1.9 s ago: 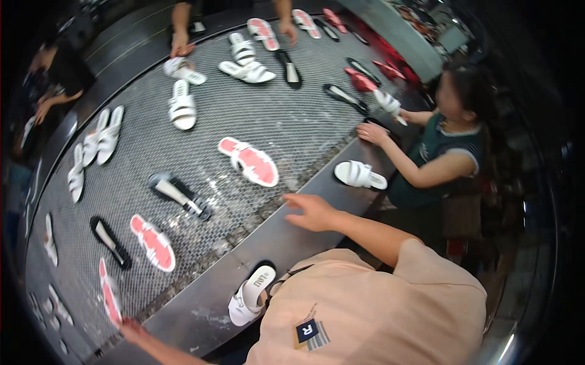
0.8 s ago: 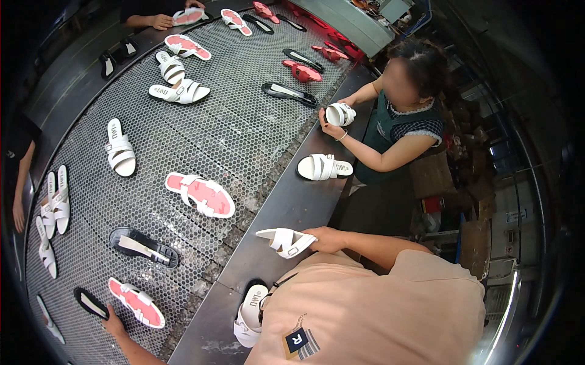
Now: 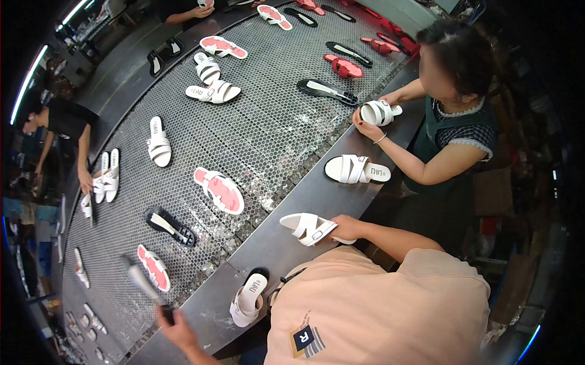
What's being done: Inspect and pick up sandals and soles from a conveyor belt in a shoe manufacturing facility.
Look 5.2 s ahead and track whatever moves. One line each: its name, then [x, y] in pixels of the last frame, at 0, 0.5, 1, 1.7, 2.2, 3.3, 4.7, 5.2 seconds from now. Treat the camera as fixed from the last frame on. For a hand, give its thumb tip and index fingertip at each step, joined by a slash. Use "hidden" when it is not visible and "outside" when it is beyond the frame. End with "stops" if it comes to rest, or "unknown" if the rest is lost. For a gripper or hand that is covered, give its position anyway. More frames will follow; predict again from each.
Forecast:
white buckled sandal upper: [314, 229] [321, 219] [333, 205] [332, 201] [330, 197] [306, 199] [313, 194] [315, 197]
black sandal sole: [146, 286] [276, 239] [285, 231] [289, 228] [291, 221] [284, 197] [310, 194] [313, 189]
left hand: [177, 312]/[160, 305] [306, 257]/[281, 253] [261, 227]/[237, 228] [252, 219]/[252, 214] [248, 215]/[252, 205] [281, 192]/[267, 182] [292, 184]/[283, 178] [298, 187]/[290, 184]
right hand: [327, 235]/[327, 232] [335, 223]/[336, 226] [343, 210]/[339, 209] [343, 206]/[343, 207] [343, 202]/[341, 200] [321, 202]/[314, 201] [325, 196]/[320, 197] [329, 197]/[324, 197]

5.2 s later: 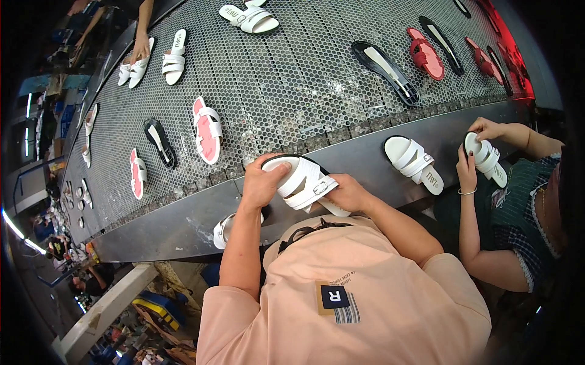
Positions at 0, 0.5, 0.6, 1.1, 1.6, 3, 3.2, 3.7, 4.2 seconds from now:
white buckled sandal upper: [303, 183] [309, 184] [313, 182] [323, 177] [338, 181] [365, 183] [368, 181] [372, 184] [375, 179]
black sandal sole: [306, 175] [309, 186] [317, 180] [336, 178] [356, 177] [385, 184] [384, 178] [380, 169] [378, 175]
left hand: [288, 165]/[285, 155] [271, 175]/[270, 170] [273, 179]/[267, 173] [350, 199]/[359, 172] [350, 200]/[359, 170] [373, 200]/[380, 169] [379, 199]/[384, 169] [393, 160]/[388, 150] [393, 139]/[386, 136]
right hand: [320, 192]/[317, 187] [345, 192]/[345, 191] [349, 188]/[348, 188] [355, 188]/[352, 182] [366, 195]/[365, 164] [387, 197]/[383, 167] [392, 185]/[387, 165] [403, 164]/[397, 146] [405, 144]/[394, 142]

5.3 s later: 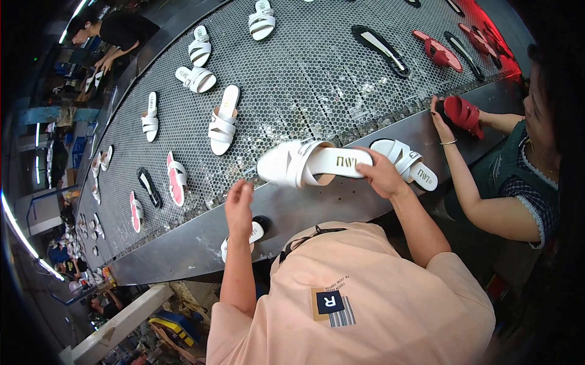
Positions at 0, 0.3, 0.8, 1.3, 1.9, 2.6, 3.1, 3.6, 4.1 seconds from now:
white buckled sandal upper: [311, 164] [303, 174] [317, 180] [332, 175] [323, 173] [343, 184] [338, 190] [344, 189] [353, 186]
black sandal sole: [312, 170] [302, 179] [315, 178] [329, 174] [323, 171] [343, 187] [338, 179] [342, 178] [351, 174]
left hand: [248, 183]/[247, 176] [263, 178]/[269, 171] [285, 170]/[288, 162] [305, 161]/[306, 151] [300, 162]/[304, 157] [315, 185]/[314, 181] [322, 191]/[319, 184] [332, 189]/[328, 181] [348, 183]/[342, 173]
right hand: [355, 164]/[349, 151] [341, 198]/[335, 182] [330, 168]/[320, 137] [310, 146]/[303, 140] [359, 182]/[347, 170] [369, 179]/[367, 178] [369, 173]/[368, 170] [375, 171]/[377, 170] [379, 166]/[375, 163]

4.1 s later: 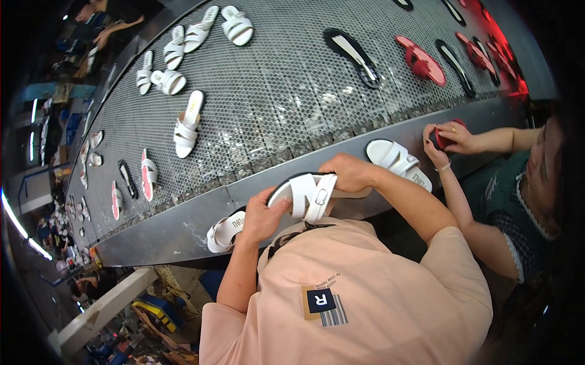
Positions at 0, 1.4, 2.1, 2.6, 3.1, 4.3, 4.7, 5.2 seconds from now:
white buckled sandal upper: [313, 195] [104, 159] stops
black sandal sole: [313, 182] [107, 159] stops
white sandal with black sole: [227, 231] [265, 213] [322, 184] stops
white buckled sandal upper: [116, 200] [116, 200] [121, 196] [171, 209] [219, 214] [274, 198] [259, 191] [244, 197]
black sandal sole: [128, 179] [128, 179] [128, 179] [130, 179] [135, 176] [236, 203] [232, 194] [229, 189]
left hand: [287, 201]/[285, 190] [127, 223]/[135, 224] [110, 215]/[111, 212] [124, 181]/[126, 178] [140, 176]/[133, 176] [214, 187]/[202, 181] [208, 172]/[214, 167] [214, 182]/[214, 164]
right hand: [323, 186]/[322, 181] [272, 227]/[259, 199] [186, 206]/[163, 176] [182, 226]/[173, 206] [225, 234]/[226, 217] [284, 219]/[281, 210] [268, 205]/[267, 199] [256, 207]/[254, 205]

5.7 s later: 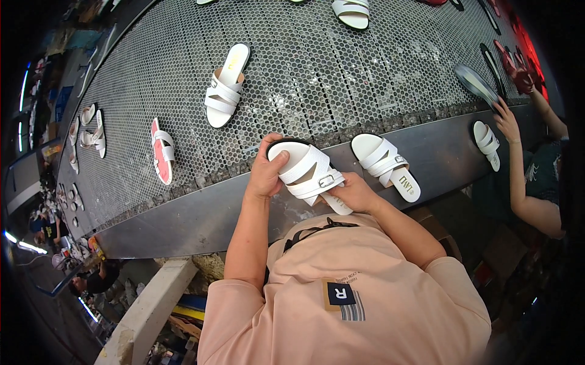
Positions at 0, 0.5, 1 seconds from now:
black sandal sole: [302, 171] [309, 170] [320, 171]
left hand: [288, 154]/[280, 138] [295, 154]/[287, 138] [300, 159]/[296, 144]

